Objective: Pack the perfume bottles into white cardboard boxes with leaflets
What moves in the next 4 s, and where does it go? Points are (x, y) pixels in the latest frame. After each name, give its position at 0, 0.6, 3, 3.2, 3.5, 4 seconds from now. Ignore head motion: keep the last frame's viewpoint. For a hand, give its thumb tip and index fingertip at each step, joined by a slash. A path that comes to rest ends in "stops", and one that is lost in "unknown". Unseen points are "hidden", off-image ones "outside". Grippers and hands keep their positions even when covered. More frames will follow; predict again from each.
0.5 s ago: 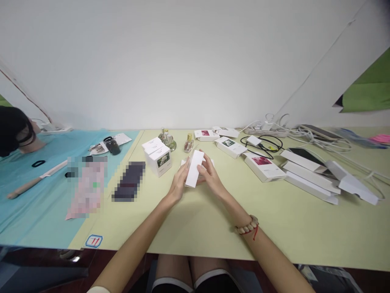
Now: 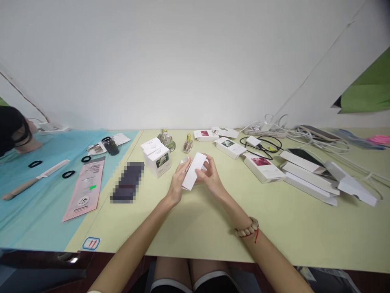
white cardboard box insert: (194, 171) (193, 167) (223, 159) (222, 160) (225, 155) (208, 154)
white perfume box with green flower picture: hidden hidden (192, 169) (193, 170) (195, 180) (196, 196)
left hand: (184, 169)/(191, 158) (177, 166)/(187, 166) (185, 169)/(180, 167) (185, 169)/(180, 168) (183, 167)/(181, 170) (196, 173)/(197, 171)
right hand: (197, 170)/(200, 156) (198, 168)/(211, 149) (215, 158)/(215, 156) (218, 157)/(216, 155) (225, 154)/(223, 153) (212, 159)/(215, 151)

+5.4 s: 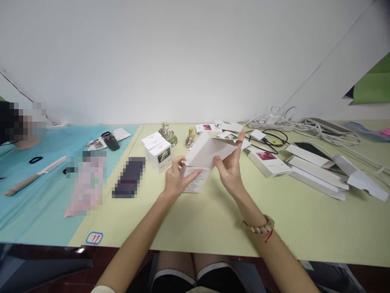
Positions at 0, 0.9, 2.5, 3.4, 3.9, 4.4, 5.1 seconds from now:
white perfume box with green flower picture: (196, 181) (195, 173) (171, 178) (169, 194) hidden hidden (193, 168)
round glass perfume bottle with silver cap: (172, 138) (172, 138) (172, 138) (172, 138) (170, 137) (179, 152) (211, 162)
left hand: (199, 171)/(185, 160) (189, 163)/(188, 152) (176, 159)/(185, 157) (169, 168)/(190, 168) unknown
right hand: (219, 155)/(244, 131) (214, 157)/(217, 144) (208, 161)/(204, 164) (183, 149)/(181, 141) (169, 146)/(172, 129) (178, 154)/(177, 149) (211, 156)/(221, 147)

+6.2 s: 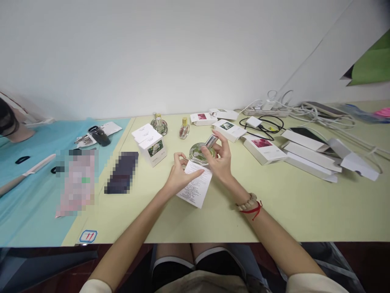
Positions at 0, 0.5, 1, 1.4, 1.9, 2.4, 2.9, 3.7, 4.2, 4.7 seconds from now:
white perfume box with green flower picture: (195, 184) (194, 172) (189, 162) stops
round glass perfume bottle with silver cap: (202, 151) (200, 153) (196, 154) (193, 155) (190, 156) hidden hidden hidden hidden hidden
left hand: (203, 171)/(187, 160) (200, 171)/(183, 162) (195, 169)/(180, 166) (193, 166)/(183, 156) (193, 167)/(182, 149) (192, 165)/(184, 155) (182, 157)/(186, 157) (188, 160)/(185, 152) (186, 159)/(189, 155) (187, 158)/(181, 154)
right hand: (205, 147)/(215, 131) (201, 154)/(209, 135) (190, 162)/(189, 162) (192, 164)/(191, 158) (200, 156)/(197, 150) (200, 157)/(198, 157) (205, 155)/(203, 150) (199, 152)/(204, 138) (200, 151)/(198, 149) (197, 152)/(195, 148)

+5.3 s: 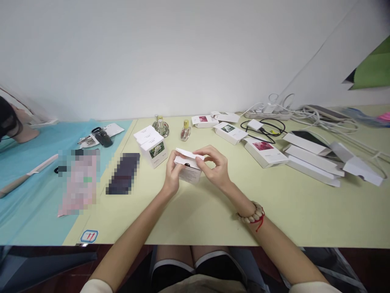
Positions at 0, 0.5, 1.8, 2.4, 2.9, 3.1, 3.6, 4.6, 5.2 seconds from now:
left hand: (184, 165)/(185, 160) (184, 163)/(186, 157) (184, 160)/(186, 157) (179, 164)/(179, 163) (179, 164)/(173, 159) (178, 161)/(174, 157) (179, 155)/(178, 153) (180, 159)/(188, 158) (184, 159)/(190, 157)
right hand: (197, 159)/(194, 155) (198, 161)/(192, 156) (196, 164)/(189, 158) (197, 163)/(188, 160) (196, 166)/(186, 162) (196, 165)/(187, 161) (195, 162)/(187, 157) (193, 166)/(188, 163) (192, 164)/(195, 164)

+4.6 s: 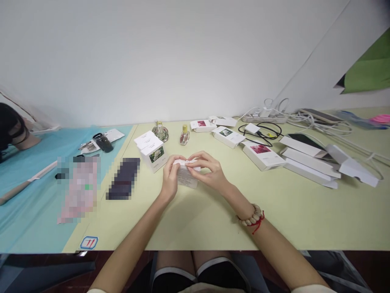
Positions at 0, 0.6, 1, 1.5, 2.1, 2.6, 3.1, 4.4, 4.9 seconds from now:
white perfume box with green flower picture: (187, 173) (188, 170) (190, 169) (188, 162) (163, 157) (160, 163) stops
white cardboard box insert: (310, 162) (310, 162) (310, 162) (310, 162) (310, 162) (310, 162) (310, 162) (307, 170) (301, 163)
left hand: (179, 163)/(187, 163) (183, 163)/(189, 161) (180, 162)/(183, 155) (196, 171)/(187, 155) (166, 156)/(167, 151) (190, 174)/(195, 177) (192, 177)/(196, 181) stops
right hand: (192, 170)/(187, 167) (191, 168)/(194, 168) (187, 176)/(191, 153) (187, 175)/(189, 152) (208, 163)/(206, 152) (228, 152)/(238, 139) (219, 152)/(226, 141) (272, 150)/(290, 147) (268, 151)/(289, 152)

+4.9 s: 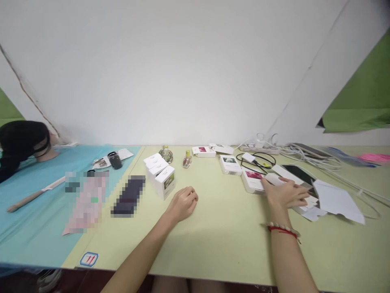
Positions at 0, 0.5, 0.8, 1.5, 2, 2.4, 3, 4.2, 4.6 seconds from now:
white cardboard box insert: (296, 194) (285, 179) (278, 170) (189, 184) (193, 186) (192, 182) (192, 199) (194, 202) (193, 202)
left hand: (193, 200)/(197, 203) (193, 199)/(197, 202) (192, 196)/(196, 199) (180, 178)/(188, 178) (183, 181)/(183, 176) (189, 183)/(183, 174) (183, 179)/(188, 180) (187, 182)/(189, 176) (185, 181)/(189, 177)

